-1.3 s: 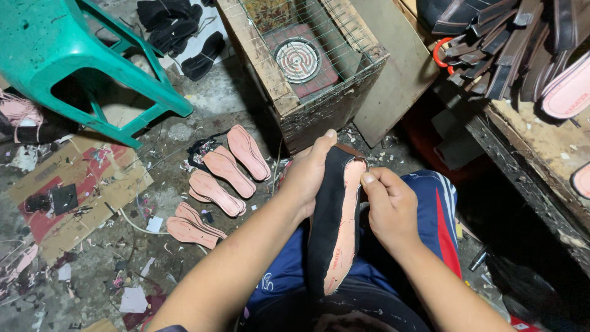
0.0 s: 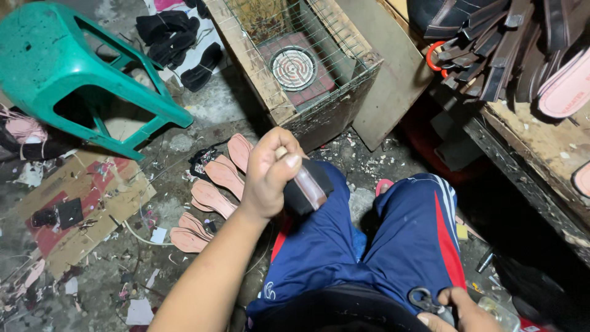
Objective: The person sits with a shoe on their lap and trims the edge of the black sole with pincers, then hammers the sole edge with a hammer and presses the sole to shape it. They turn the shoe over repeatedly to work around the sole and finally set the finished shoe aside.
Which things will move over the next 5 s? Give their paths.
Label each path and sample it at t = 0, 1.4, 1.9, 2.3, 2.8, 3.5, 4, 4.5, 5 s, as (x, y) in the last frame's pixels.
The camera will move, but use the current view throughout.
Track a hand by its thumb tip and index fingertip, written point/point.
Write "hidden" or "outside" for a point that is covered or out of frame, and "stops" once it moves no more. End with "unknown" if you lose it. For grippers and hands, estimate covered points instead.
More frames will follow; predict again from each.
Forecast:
black shoe with pink underside and brown heel strip: (305, 189) (314, 180) (318, 207) (313, 180) (311, 193) (321, 209) (320, 196) (306, 177) (308, 188)
metal pincers with gray handles: (438, 312) (354, 217) (384, 267) (341, 215) (344, 241) (367, 263) (349, 229) (340, 238) (352, 258)
left hand: (290, 156)/(294, 151) (308, 139)/(307, 146) (321, 176)/(316, 176) (304, 145)/(303, 151) (307, 161)/(304, 164) (322, 178)/(314, 178) (317, 165)/(311, 167) (295, 141)/(294, 148) (304, 156)/(301, 159)
right hand: (423, 314)/(443, 294) (345, 234)/(343, 218) (368, 266)/(344, 253) (321, 220)/(329, 203) (336, 251)/(317, 233) (360, 275)/(334, 238) (327, 230)/(331, 222) (331, 234)/(314, 212) (346, 252)/(322, 226)

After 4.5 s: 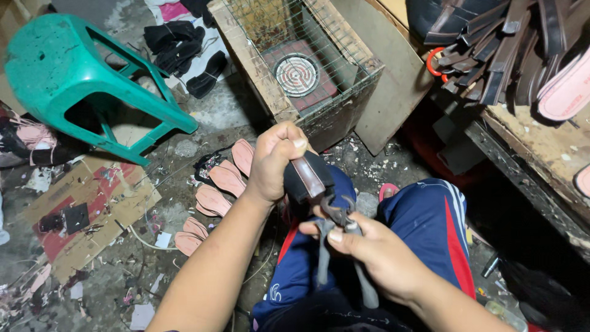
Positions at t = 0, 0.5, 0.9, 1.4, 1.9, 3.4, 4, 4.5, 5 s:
black shoe with pink underside and brown heel strip: (309, 180) (311, 190) (314, 197) (300, 173) (324, 227) (336, 234) (337, 241) (332, 235) (332, 236)
metal pincers with gray handles: (343, 240) (355, 259) (361, 254) (344, 216) (400, 260) (388, 277) (384, 282) (372, 269) (554, 160)
left hand: (298, 144)/(297, 151) (307, 158)/(304, 161) (313, 166)/(308, 167) (285, 120)/(287, 133) (317, 153)/(324, 164) (346, 172)/(350, 187) (344, 181)/(344, 199) (333, 164)/(339, 178) (324, 165)/(336, 179)
right hand: (334, 235)/(317, 214) (349, 253)/(325, 228) (356, 242)/(327, 230) (334, 216)/(324, 210) (386, 263)/(369, 238) (393, 252)/(345, 243) (373, 267)/(352, 254) (356, 252)/(344, 244) (551, 119)/(536, 120)

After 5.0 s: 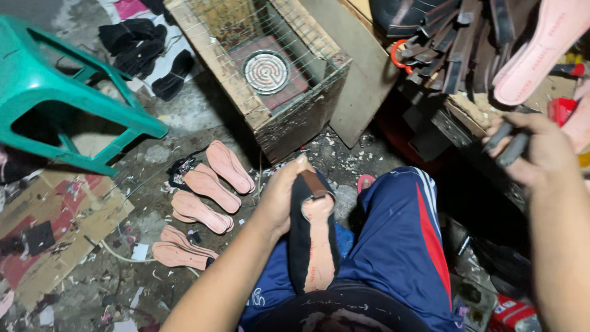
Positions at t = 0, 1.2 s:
black shoe with pink underside and brown heel strip: (313, 231) (315, 213)
metal pincers with gray handles: (510, 140) (382, 222)
left hand: (300, 161)/(313, 174) (291, 187)/(327, 189)
right hand: (505, 103)/(492, 104) (364, 230)/(362, 217)

